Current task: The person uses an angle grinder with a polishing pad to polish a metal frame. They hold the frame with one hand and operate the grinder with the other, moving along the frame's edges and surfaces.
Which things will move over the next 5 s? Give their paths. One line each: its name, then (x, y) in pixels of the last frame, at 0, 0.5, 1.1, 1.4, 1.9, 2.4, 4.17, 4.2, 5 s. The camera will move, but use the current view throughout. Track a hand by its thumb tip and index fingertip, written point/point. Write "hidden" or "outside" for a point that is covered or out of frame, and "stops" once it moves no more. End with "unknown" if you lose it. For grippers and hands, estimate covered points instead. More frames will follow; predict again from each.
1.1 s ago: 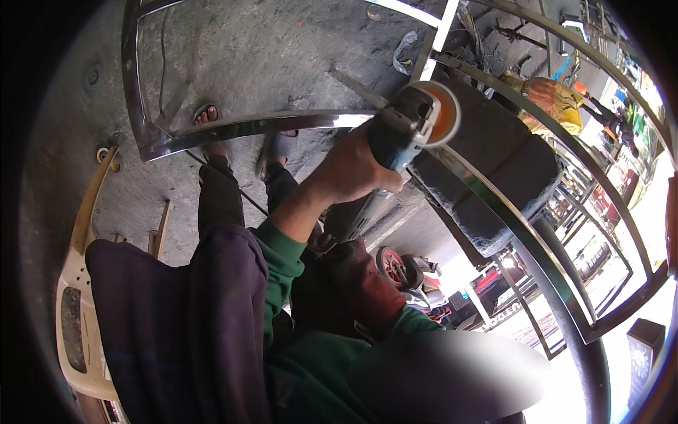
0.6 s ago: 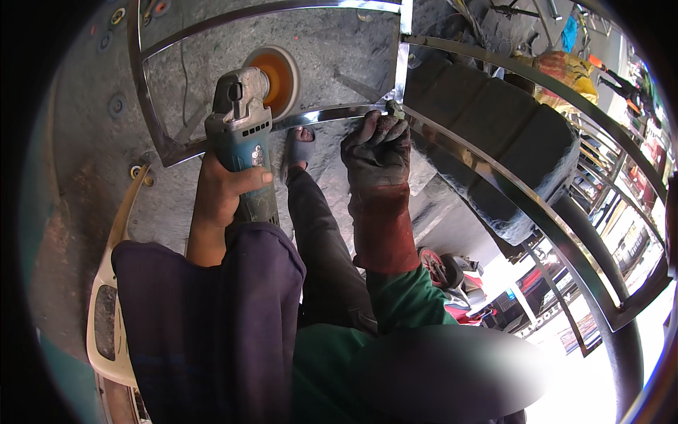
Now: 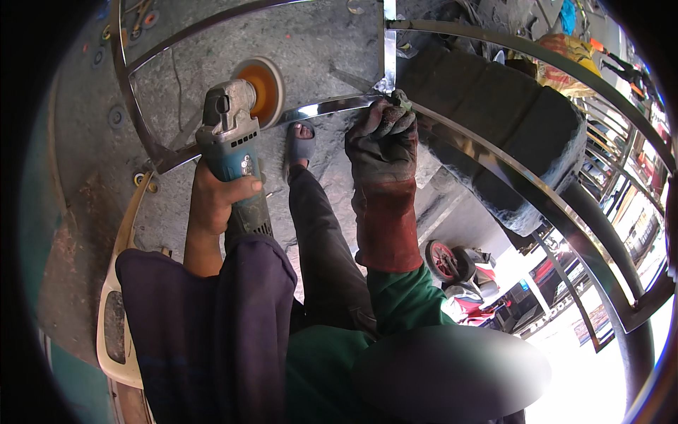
teal angle grinder with orange polishing pad: (233, 154) (239, 157) (247, 153) (294, 151) (361, 142) (361, 147) (378, 159) (376, 157) (367, 148)
small green polishing compound bar: (399, 100) (394, 102) (393, 104) (394, 153) (348, 209) (349, 208) hidden hidden hidden
left hand: (253, 185)/(250, 144) (258, 188)/(256, 150) (269, 183)/(263, 144) (310, 182)/(296, 141) (361, 164)/(341, 131) (365, 171)/(345, 132) (376, 185)/(370, 143) (377, 185)/(371, 143) (369, 178)/(352, 140)
right hand: (356, 110)/(356, 104) (369, 114)/(367, 113) (366, 116)/(367, 116) (372, 170)/(366, 164) (355, 219)/(351, 215) (356, 214)/(352, 211) (355, 211)/(347, 206) (355, 211)/(348, 205) (357, 213)/(352, 213)

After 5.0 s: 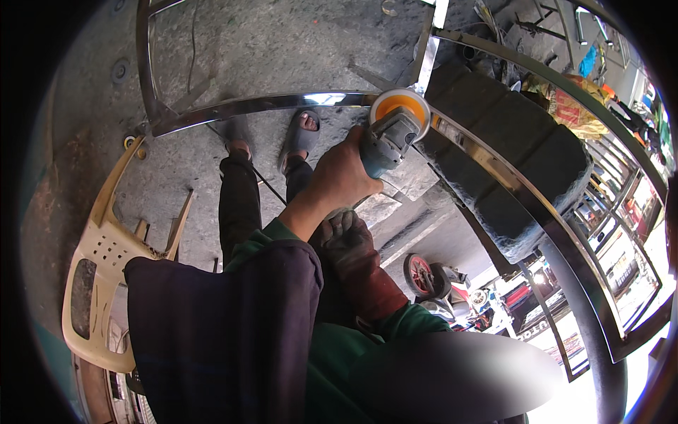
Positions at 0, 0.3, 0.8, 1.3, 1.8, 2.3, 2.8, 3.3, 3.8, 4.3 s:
teal angle grinder with orange polishing pad: (381, 151) (376, 148) (375, 150) (372, 162) (391, 90) (403, 88) (396, 92) (431, 98) (420, 103) (384, 117)
small green polishing compound bar: hidden hidden hidden hidden (368, 206) (371, 244) (360, 248) (364, 245) (366, 243) (386, 242)
left hand: (378, 181)/(368, 140) (367, 173)/(356, 138) (365, 175)/(353, 142) (370, 182)/(358, 142) (362, 108)/(375, 70) (385, 116)/(393, 90) (377, 112)/(383, 80) (424, 135)/(423, 124) (414, 142)/(412, 134) (371, 143)/(370, 101)
right hand: (354, 216)/(348, 215) (353, 217)/(347, 216) (356, 223)/(348, 214) (354, 217)/(347, 213) (381, 215)/(364, 203) (382, 250)/(367, 240) (370, 255)/(356, 244) (378, 254)/(360, 241) (378, 250)/(365, 240) (401, 254)/(384, 239)

